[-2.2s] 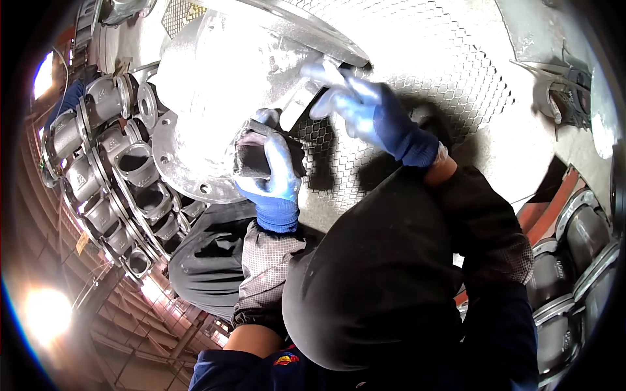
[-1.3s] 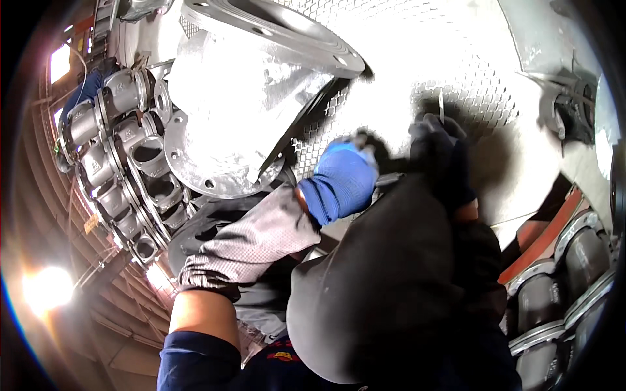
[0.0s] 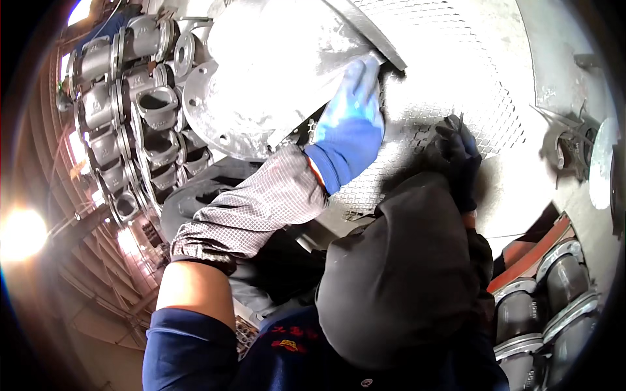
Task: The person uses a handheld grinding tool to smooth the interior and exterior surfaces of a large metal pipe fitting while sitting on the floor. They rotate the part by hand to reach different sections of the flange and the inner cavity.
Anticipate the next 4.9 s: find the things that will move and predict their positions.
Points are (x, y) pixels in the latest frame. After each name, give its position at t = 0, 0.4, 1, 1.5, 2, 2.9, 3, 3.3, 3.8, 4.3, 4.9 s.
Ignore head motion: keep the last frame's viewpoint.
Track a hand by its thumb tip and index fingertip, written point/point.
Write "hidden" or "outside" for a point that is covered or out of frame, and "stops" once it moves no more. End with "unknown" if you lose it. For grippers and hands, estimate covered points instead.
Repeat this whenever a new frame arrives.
large flanged metal pipe fitting: (279, 64) (279, 64) (279, 64) (279, 64) (294, 65) (320, 56) (336, 44) (337, 28) (357, 66) (359, 61) (357, 112)
long thin metal scraper tool: (460, 127) (467, 125) (577, 97) outside (456, 56) (444, 113) (470, 91) (479, 73) (493, 42) (503, 12) (517, 58)
flat putty knife with dark pad: (379, 164) (367, 179) (356, 212) (226, 169) (218, 118) hidden hidden hidden (241, 104) (235, 59) (242, 68)
left hand: (391, 117)/(394, 91) (359, 168)/(371, 154) (349, 222)/(348, 205) (227, 168)/(233, 155) (223, 116)/(238, 101) (212, 44)/(234, 38) (210, 41)/(232, 35) (201, 35)/(224, 27) (244, 98)/(263, 76) (226, 53)/(257, 40) (250, 64)/(278, 57)
right hand: (451, 134)/(451, 121) (467, 136)/(467, 118) (584, 136)/(581, 101) outside (423, 3)/(422, 4) (439, 27)/(448, 22) (443, 3)/outside outside outside outside (491, 131)/(492, 127)

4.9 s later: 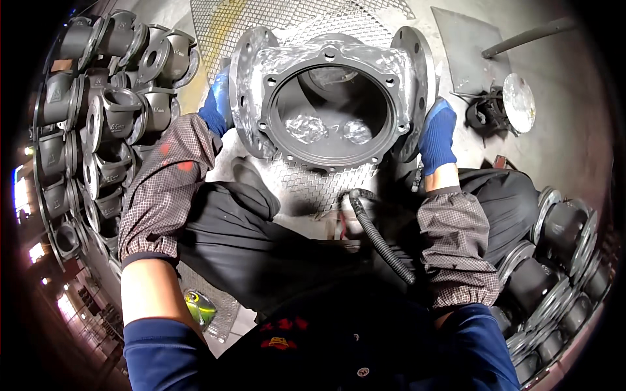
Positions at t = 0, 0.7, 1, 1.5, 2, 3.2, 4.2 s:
large flanged metal pipe fitting: (331, 100) (339, 98) (359, 98) (390, 81) (390, 64) (393, 61) (405, 59)
long thin metal scraper tool: (437, 55) (447, 90) (464, 90) (485, 73) (482, 41) (431, 49) (486, 24)
flat putty knife with dark pad: (224, 66) (223, 50) (238, 33) outside (308, 0) outside outside
left hand: (233, 63)/(258, 61) (235, 48)/(255, 48) (252, 22)/(269, 33) outside/(324, 22) (334, 0)/(317, 7) (364, 29)/outside (371, 16)/outside
right hand: (426, 104)/(426, 103) (440, 91)/(434, 92) (460, 85)/(457, 85) (477, 71)/(472, 74) (481, 39)/(480, 34) (452, 79)/(432, 37) (474, 16)/(468, 6)

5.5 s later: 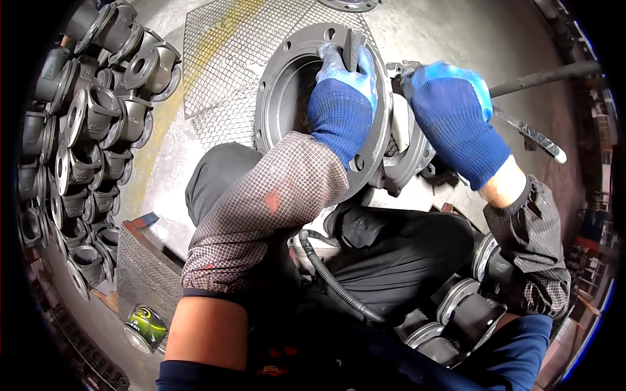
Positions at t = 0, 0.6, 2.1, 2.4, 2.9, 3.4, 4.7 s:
large flanged metal pipe fitting: (362, 112) (364, 116) (315, 130) (297, 142) (304, 150) (299, 149) (298, 144)
long thin metal scraper tool: (484, 106) (503, 99) (414, 104) (395, 107) (399, 117) (389, 124) hidden
flat putty knife with dark pad: (353, 51) (355, 53) (222, 81) (201, 118) (197, 179) (251, 140) (165, 153)
left hand: (365, 68)/(343, 56) (367, 64)/(343, 56) (234, 82)/(253, 85) (210, 114)/(229, 110) (229, 183)/(225, 175) (266, 149)/(260, 143) (174, 153)/(172, 148)
right hand: (426, 94)/(426, 90) (432, 63)/(430, 48) (413, 103)/(416, 106) (389, 104)/(395, 101) (393, 118)/(398, 113) (383, 120)/(390, 113) (368, 99)/(364, 92)

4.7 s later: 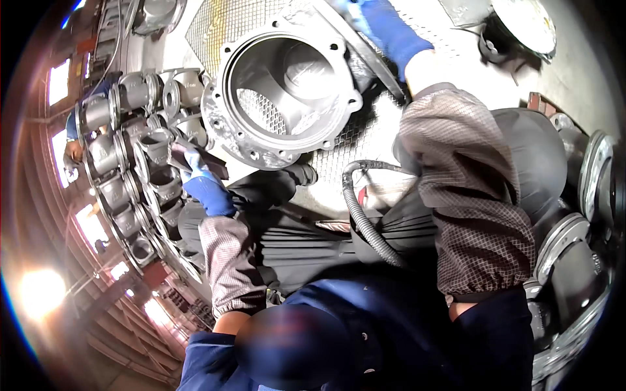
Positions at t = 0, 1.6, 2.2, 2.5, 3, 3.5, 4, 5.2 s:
large flanged metal pipe fitting: (293, 88) (265, 65) stops
flat putty knife with dark pad: (194, 159) (191, 113) (196, 115) stops
left hand: (200, 155)/(199, 152) (184, 94)/(197, 88) (189, 95)/(201, 89) stops
right hand: (329, 3)/outside (297, 27)/(302, 23) (301, 38)/(303, 26) (302, 40)/(302, 30) (305, 37)/(306, 23) (304, 39)/(301, 25) (298, 37)/(302, 24) (303, 41)/(301, 29)

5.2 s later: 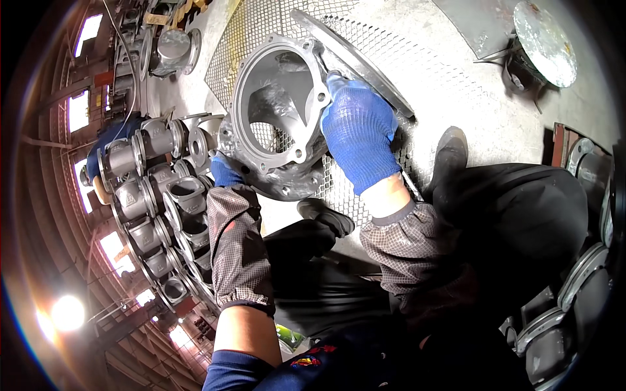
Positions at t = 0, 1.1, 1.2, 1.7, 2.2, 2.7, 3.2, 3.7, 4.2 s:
large flanged metal pipe fitting: (297, 108) (299, 103) (295, 109) (298, 105) (299, 106) (295, 107) (288, 102) (289, 95) (295, 91)
long thin metal scraper tool: (340, 93) (294, 82) (283, 100) (314, 107) (336, 110) (359, 42) (358, 15) outside outside
flat putty knife with dark pad: (229, 161) (231, 155) (230, 161) (229, 155) (228, 157) (227, 154) (218, 134) (239, 156) (246, 149)
left hand: (224, 145)/(233, 137) (224, 140)/(233, 133) (224, 142)/(233, 135) (223, 140)/(232, 133) (221, 140)/(231, 133) (222, 138)/(232, 131) (219, 127)/(230, 119) (232, 152)/(249, 140) (261, 152)/(262, 150)
right hand: (341, 100)/(337, 85) (302, 82)/(312, 54) (292, 91)/(294, 61) (301, 84)/(325, 86) (342, 110)/(346, 90) (355, 37)/(367, 19) (345, 14)/(357, 9) outside outside

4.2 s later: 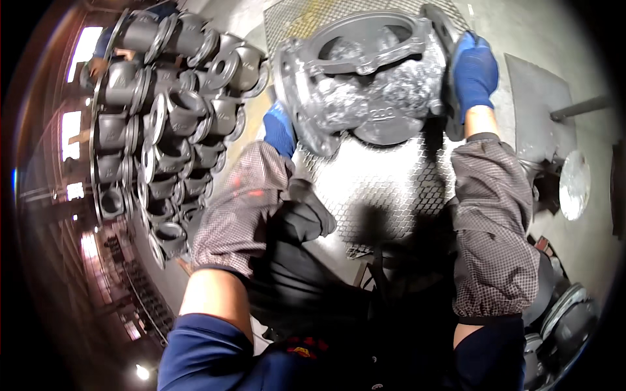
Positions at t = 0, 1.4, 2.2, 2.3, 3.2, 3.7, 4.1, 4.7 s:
large flanged metal pipe fitting: (367, 78) (346, 87) (346, 101) stops
long thin metal scraper tool: (473, 41) (293, 192) (294, 158) (294, 160) (295, 163) stops
flat putty knife with dark pad: (272, 100) (249, 104) (245, 99) stops
left hand: (286, 111)/(286, 109) (250, 96)/(269, 92) stops
right hand: (461, 31)/(469, 41) (304, 159)/(288, 182) (293, 160)/(288, 140) (292, 161)/(288, 142) (291, 169)/(285, 145) (295, 171)/(289, 149) (297, 175)/(291, 152) (301, 171)/(292, 147)

